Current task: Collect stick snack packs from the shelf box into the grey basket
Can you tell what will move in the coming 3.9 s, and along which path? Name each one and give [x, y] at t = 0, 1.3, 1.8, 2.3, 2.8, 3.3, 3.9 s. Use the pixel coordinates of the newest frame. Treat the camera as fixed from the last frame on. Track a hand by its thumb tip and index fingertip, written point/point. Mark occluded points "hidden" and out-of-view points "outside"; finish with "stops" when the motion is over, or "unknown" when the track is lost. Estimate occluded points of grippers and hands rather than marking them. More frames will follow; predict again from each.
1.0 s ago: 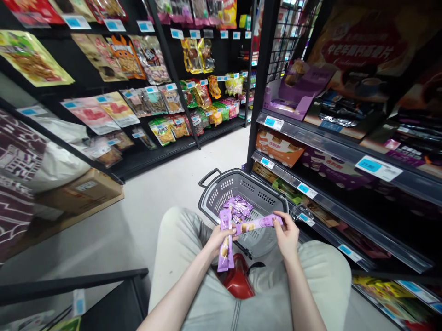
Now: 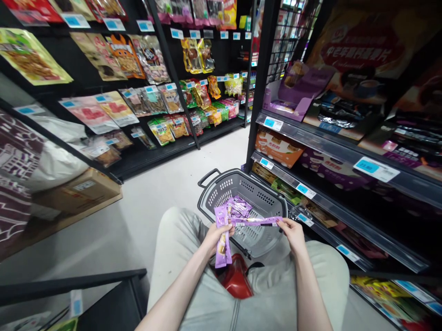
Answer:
purple stick snack pack: [254, 222] [272, 239] hidden hidden hidden hidden hidden
purple stick snack pack: [222, 237] [223, 232] [222, 234] [242, 228] [249, 230] stops
left hand: [232, 226]/[231, 223] [225, 219]/[229, 218] [227, 218]/[226, 214] [243, 239]/[245, 234] [248, 247]/[245, 240] [246, 242]/[244, 240] [240, 233]/[240, 240]
right hand: [277, 221]/[276, 222] [282, 235]/[282, 235] [268, 224]/[266, 222] [250, 224]/[249, 226] [265, 225]/[261, 217] [267, 227]/[265, 215] [265, 224]/[263, 218]

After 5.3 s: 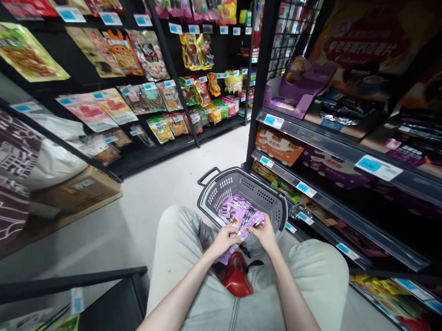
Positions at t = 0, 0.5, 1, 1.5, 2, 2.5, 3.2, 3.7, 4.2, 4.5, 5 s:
purple stick snack pack: [247, 223] [254, 232] [258, 234] [257, 219] [250, 221] [254, 221] hidden hidden hidden hidden hidden
purple stick snack pack: [233, 245] [234, 252] [234, 255] [226, 233] [222, 230] [218, 228] [228, 226] [230, 233] [244, 233] [244, 237] [241, 245]
left hand: [244, 238]/[241, 239] [249, 253]/[244, 253] [248, 258]/[246, 254] [234, 224]/[235, 227] [229, 222]/[229, 216] [224, 219]/[221, 209] [230, 221]/[229, 214] [234, 223]/[237, 228] [242, 238]/[245, 235] [242, 237]/[244, 241] [243, 248]/[247, 244]
right hand: [249, 227]/[257, 214] [264, 218]/[265, 214] [272, 216]/[271, 217] [279, 217]/[278, 216] [273, 221]/[272, 219] [272, 220]/[273, 216] [273, 229]/[277, 233] [263, 220]/[262, 210] [256, 223]/[254, 223] stops

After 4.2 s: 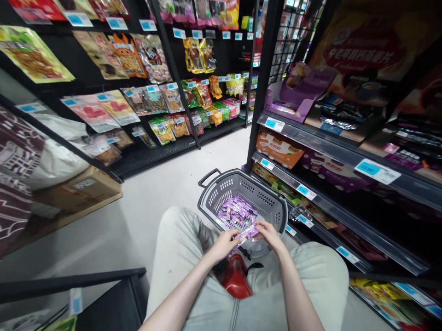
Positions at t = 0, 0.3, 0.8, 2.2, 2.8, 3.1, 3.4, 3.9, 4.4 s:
purple stick snack pack: [244, 234] [244, 239] [242, 247] [252, 245] [252, 240] [252, 239] [247, 244] [243, 238] [244, 243]
left hand: [242, 239]/[246, 237] [243, 238]/[245, 242] [244, 249]/[247, 246] [245, 257]/[254, 246] [248, 254]/[251, 248] [248, 254]/[250, 247] [248, 249]/[248, 251] [246, 244]/[243, 249] [236, 227]/[237, 227]
right hand: [256, 225]/[254, 225] [255, 227]/[254, 227] [257, 225]/[256, 228] [268, 219]/[266, 221] [261, 223]/[265, 221] [264, 221]/[265, 220] [262, 220]/[260, 223] [244, 231]/[248, 220] [240, 240]/[238, 235]

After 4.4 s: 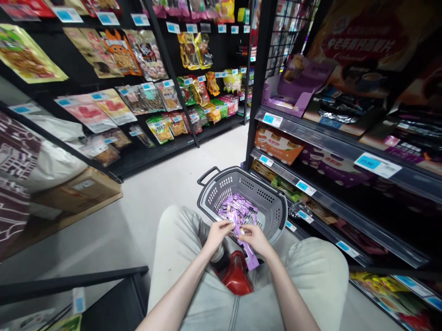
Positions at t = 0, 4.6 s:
purple stick snack pack: [244, 240] [255, 223]
left hand: [235, 224]/[236, 224] [247, 237]/[247, 226]
right hand: [239, 237]/[238, 232] [255, 220]/[250, 217]

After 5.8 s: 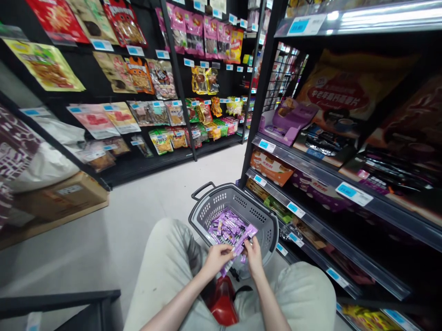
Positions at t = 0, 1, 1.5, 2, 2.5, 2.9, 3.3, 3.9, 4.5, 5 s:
purple stick snack pack: [239, 246] [239, 255] [233, 256] [238, 258] [246, 246] [244, 241] [244, 238] [244, 241] [244, 240] [240, 240]
left hand: [235, 254]/[236, 253] [240, 265]/[240, 260] [237, 255]/[237, 257] [240, 265]/[241, 266] [233, 252]/[236, 245] [225, 239]/[228, 237] [223, 237]/[228, 236] [230, 248]/[229, 236] [229, 245]/[227, 233] [222, 235]/[224, 239]
right hand: [245, 240]/[245, 234] [253, 238]/[250, 237] [236, 247]/[243, 236] [256, 237]/[256, 247] [271, 235]/[268, 238] [266, 235]/[264, 238] [267, 235]/[265, 235] [265, 238]/[266, 233] [266, 238]/[265, 232] [263, 240]/[263, 238]

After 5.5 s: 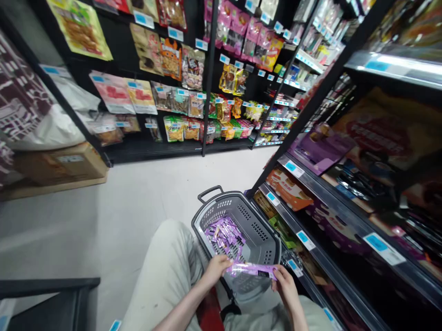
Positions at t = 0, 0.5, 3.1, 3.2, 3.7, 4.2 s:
purple stick snack pack: [251, 269] [255, 285] [396, 275] [413, 309] outside outside
left hand: [234, 259]/[227, 269] [231, 256]/[231, 263] [379, 263]/[334, 237] [428, 292]/[362, 258] outside/[403, 323] outside
right hand: [274, 269]/[272, 272] [262, 286]/[264, 291] [438, 314]/[419, 292] outside/[427, 328] outside outside

